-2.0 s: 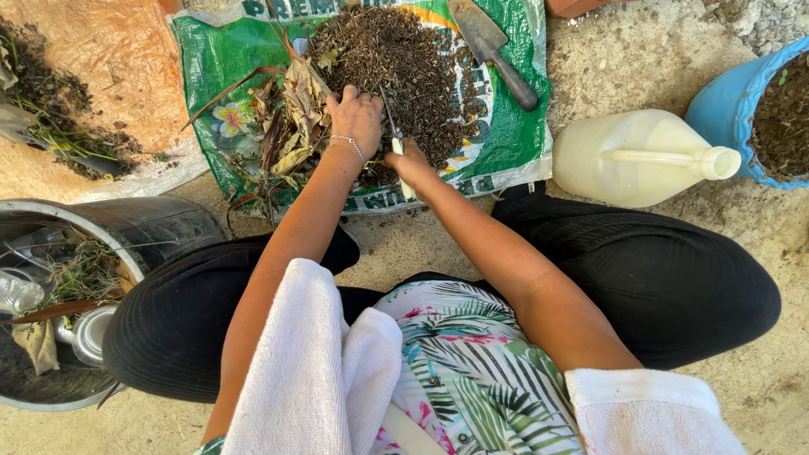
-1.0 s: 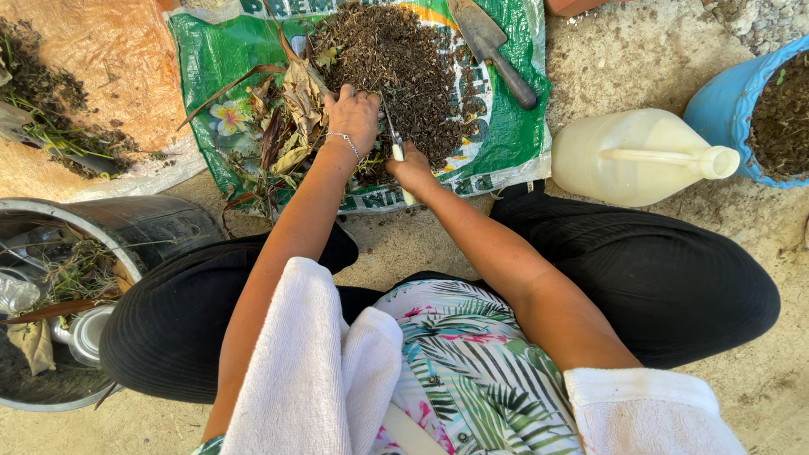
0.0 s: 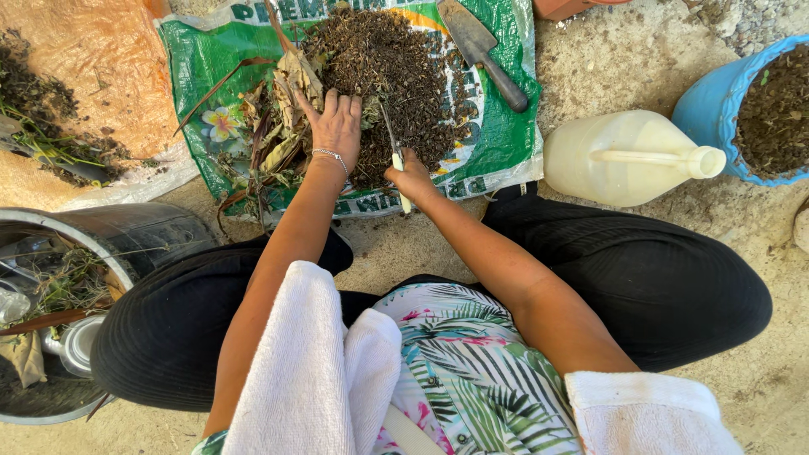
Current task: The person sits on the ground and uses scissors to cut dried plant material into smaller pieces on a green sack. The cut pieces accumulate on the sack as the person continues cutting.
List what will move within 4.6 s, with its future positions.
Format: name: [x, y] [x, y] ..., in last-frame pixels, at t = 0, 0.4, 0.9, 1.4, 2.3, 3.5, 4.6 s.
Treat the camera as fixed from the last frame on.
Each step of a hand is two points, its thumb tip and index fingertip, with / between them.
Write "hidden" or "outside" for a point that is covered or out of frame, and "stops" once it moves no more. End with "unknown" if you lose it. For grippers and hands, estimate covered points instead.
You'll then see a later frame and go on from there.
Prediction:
left hand: [350, 121]/[355, 98] [358, 122]/[365, 108] [362, 128]/[360, 107] [373, 134]/[371, 111] [369, 119]/[363, 103] [369, 126]/[368, 102] [372, 126]/[375, 109]
right hand: [387, 173]/[402, 148] [391, 164]/[405, 144] [398, 168]/[414, 135] [396, 168]/[409, 145] stops

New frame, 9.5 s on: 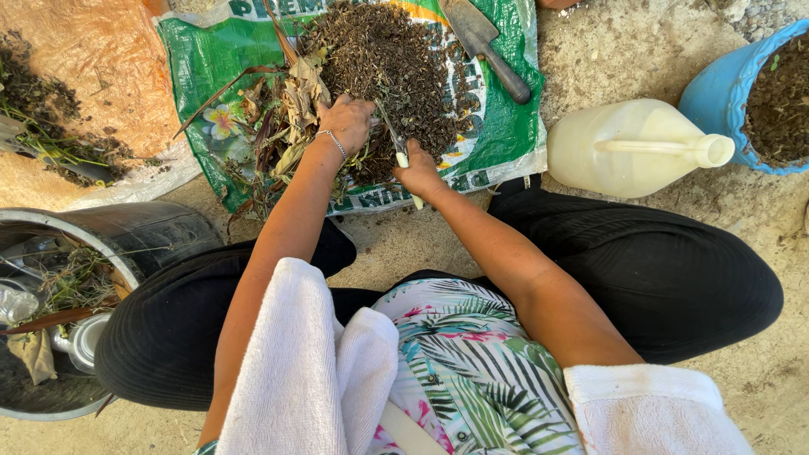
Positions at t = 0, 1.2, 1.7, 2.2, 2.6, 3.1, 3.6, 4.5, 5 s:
white-handled scissors: [401, 153] [399, 145] [398, 149] [398, 149] [402, 150] [409, 136] [408, 114] [409, 150] [409, 153]
bunch of wilted green stems: [362, 130] [365, 127] [366, 128] [367, 130] [368, 131] [370, 123] [369, 126] [368, 141] [369, 145]
left hand: [373, 124]/[369, 121] [373, 111]/[369, 114] [377, 114]/[371, 117] [376, 125]/[374, 123] [372, 120]/[373, 118] [379, 103]/[370, 94] [391, 119]/[374, 97] [394, 126]/[380, 124] [394, 133]/[382, 134]
right hand: [396, 169]/[408, 142] [387, 161]/[389, 145] [392, 165]/[398, 155] [394, 166]/[405, 152] [397, 168]/[406, 156] [394, 148]/[397, 134] [397, 125]/[392, 114] [405, 169]/[413, 151] [404, 173]/[409, 156]

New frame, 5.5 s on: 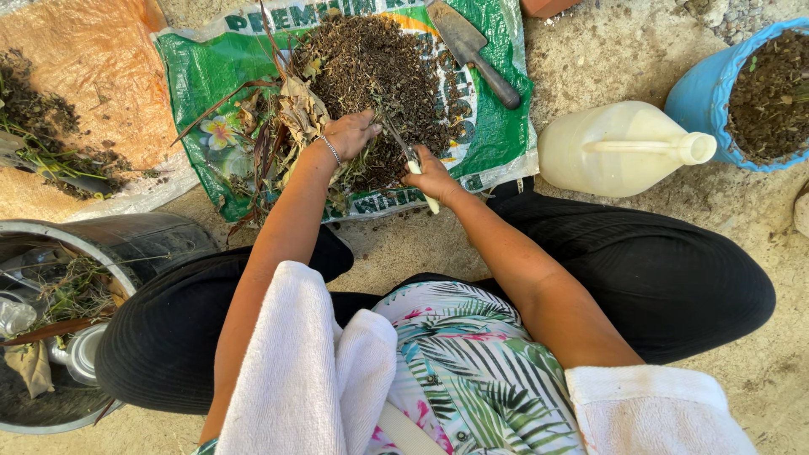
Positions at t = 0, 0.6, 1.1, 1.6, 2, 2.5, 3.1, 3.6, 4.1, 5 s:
left hand: [382, 128]/[370, 127] [388, 135]/[376, 138] [386, 133]/[381, 123] [386, 131]/[374, 128] [380, 121]/[372, 116] [385, 125]/[376, 121] [377, 112]/[367, 113] [375, 121]/[364, 111] [383, 125]/[371, 120] [387, 125]/[373, 119]
right hand: [402, 180]/[410, 149] [403, 178]/[410, 160] [397, 178]/[407, 147] [403, 178]/[410, 163] [390, 172]/[409, 144] [397, 173]/[405, 158] [395, 167]/[406, 155] [390, 172]/[409, 139] [386, 166]/[405, 142] [403, 165]/[413, 151]

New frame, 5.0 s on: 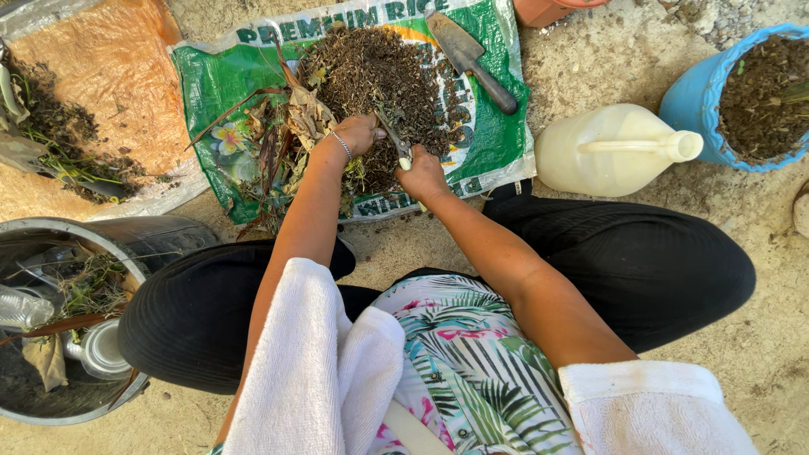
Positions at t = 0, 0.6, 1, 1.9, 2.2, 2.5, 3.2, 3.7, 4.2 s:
left hand: [385, 134]/[371, 129] [374, 140]/[368, 138] [379, 147]/[358, 134] [384, 150]/[374, 144] [389, 154]/[374, 136] [374, 154]/[376, 148] [374, 142]/[372, 136] [378, 149]/[377, 147] [378, 149]/[381, 144]
right hand: [400, 172]/[410, 158] [397, 171]/[409, 151] [400, 176]/[412, 150] [395, 186]/[408, 161] [404, 186]/[411, 174] [397, 184]/[412, 162] [405, 182]/[412, 160] stops

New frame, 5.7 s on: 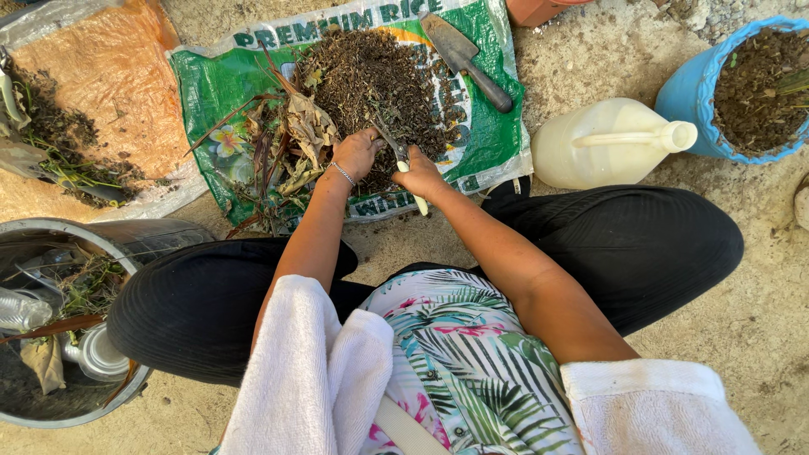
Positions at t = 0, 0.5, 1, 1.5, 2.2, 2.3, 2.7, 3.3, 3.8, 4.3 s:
left hand: [380, 142]/[376, 140] [377, 130]/[371, 131] [379, 134]/[378, 128] [382, 136]/[377, 138] [386, 139]/[379, 140] [386, 138]/[378, 140] [380, 143]/[366, 114] [369, 138]/[356, 125] [371, 138]/[360, 132] [366, 135]/[356, 134]
right hand: [396, 178]/[409, 154] [399, 175]/[405, 157] [397, 181]/[409, 148] [399, 179]/[406, 164] [401, 177]/[412, 159] [402, 177]/[410, 163] [403, 174]/[413, 148] [405, 197]/[408, 155] [382, 181]/[396, 152] [381, 187]/[396, 157]

